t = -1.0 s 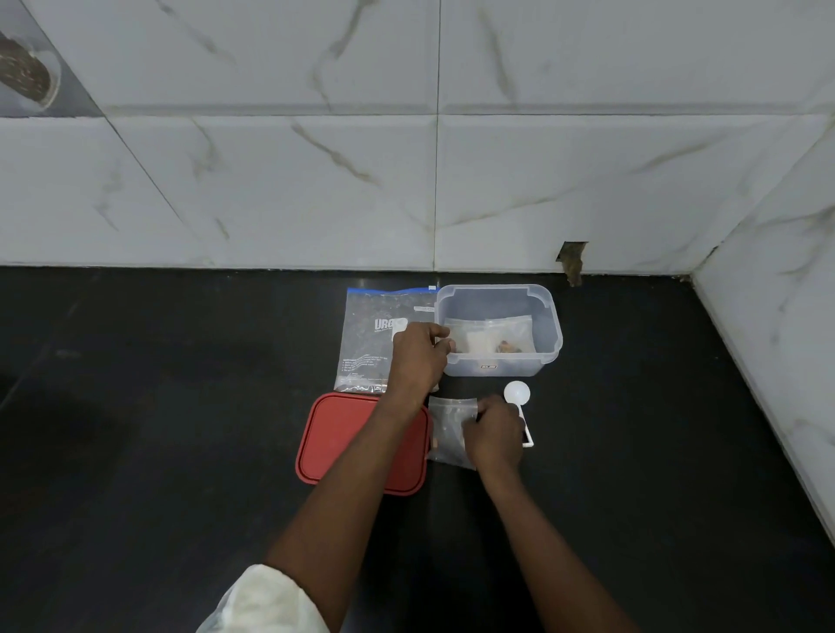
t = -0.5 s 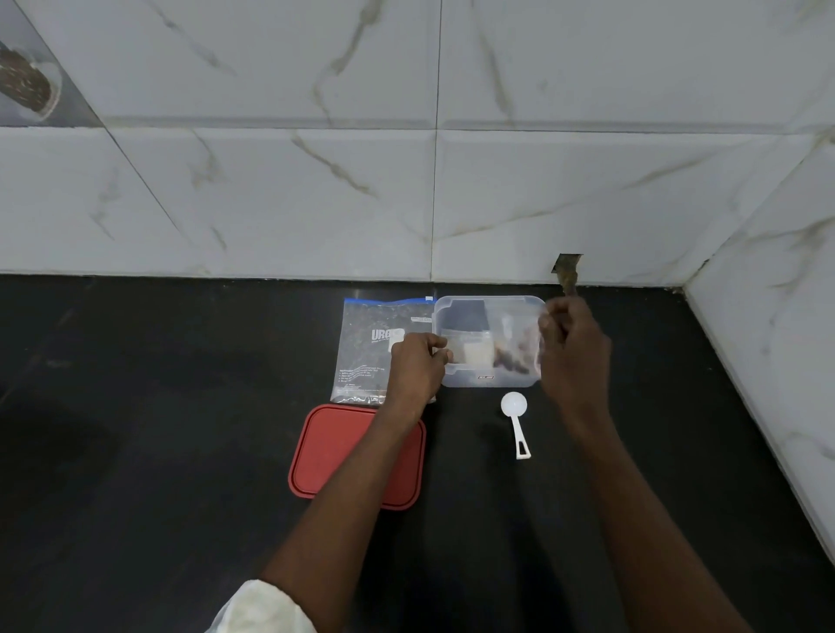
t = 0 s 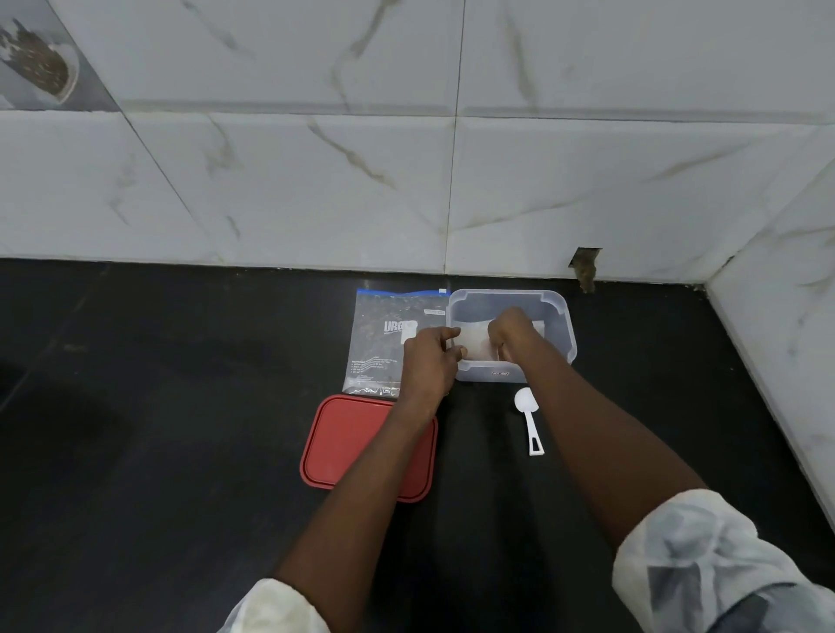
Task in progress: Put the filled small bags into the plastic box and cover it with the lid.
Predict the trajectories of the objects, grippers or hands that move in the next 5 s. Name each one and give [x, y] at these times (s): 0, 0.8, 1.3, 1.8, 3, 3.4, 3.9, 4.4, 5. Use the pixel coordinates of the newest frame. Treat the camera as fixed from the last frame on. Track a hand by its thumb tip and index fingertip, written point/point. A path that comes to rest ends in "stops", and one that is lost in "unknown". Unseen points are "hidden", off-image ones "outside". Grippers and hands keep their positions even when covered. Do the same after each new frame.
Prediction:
small clear filled bag: [480, 341] [471, 343] [483, 343] [502, 343] stops
red plastic lid: [368, 448] [368, 448] [368, 448] [368, 448] [368, 448] [368, 448] [374, 447] [401, 416] [515, 275]
left hand: [457, 348]/[452, 328] [459, 346]/[453, 327] [448, 331]/[448, 317] [482, 343]/[483, 333] [487, 342]/[487, 327] [456, 305]/[461, 302] [310, 437]/[314, 432] [332, 364]/[336, 393] [453, 289]/[449, 284]
right hand: [495, 336]/[501, 330] [475, 358]/[472, 334] [493, 331]/[497, 325] [512, 350]/[514, 331] [508, 350]/[503, 329] [519, 326]/[515, 329] [440, 439]/[448, 451] [475, 382]/[473, 384] [595, 282]/[587, 292]

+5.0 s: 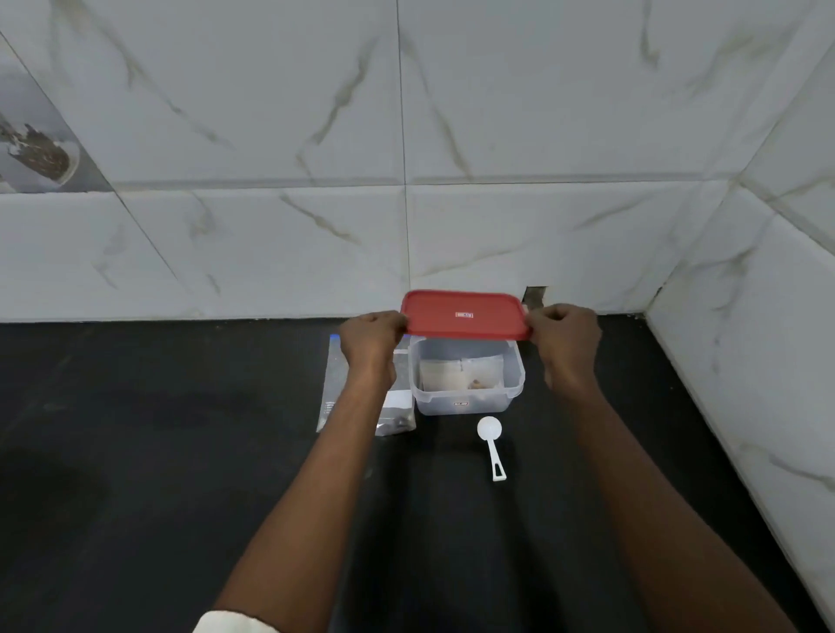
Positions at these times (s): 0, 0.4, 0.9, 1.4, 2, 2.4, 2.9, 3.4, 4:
red plastic lid: [465, 315] [465, 355] stops
white measuring spoon: [492, 445] [492, 445] [492, 445] [492, 445] [492, 445] [492, 445] [485, 442] [509, 338] [502, 352]
left hand: [410, 329]/[405, 326] [405, 373]/[414, 369] [408, 372]/[408, 361] [427, 350]/[423, 324] [428, 347]/[422, 321] [385, 421]/[388, 404] [400, 465]/[409, 447] [433, 416]/[444, 375] [438, 419]/[448, 381]
right hand: [530, 317]/[524, 326] [524, 358]/[516, 354] [528, 365]/[518, 352] [491, 346]/[501, 319] [485, 344]/[500, 320] [507, 450]/[507, 463] [493, 454]/[494, 459] [515, 346]/[513, 347] [510, 356]/[513, 358]

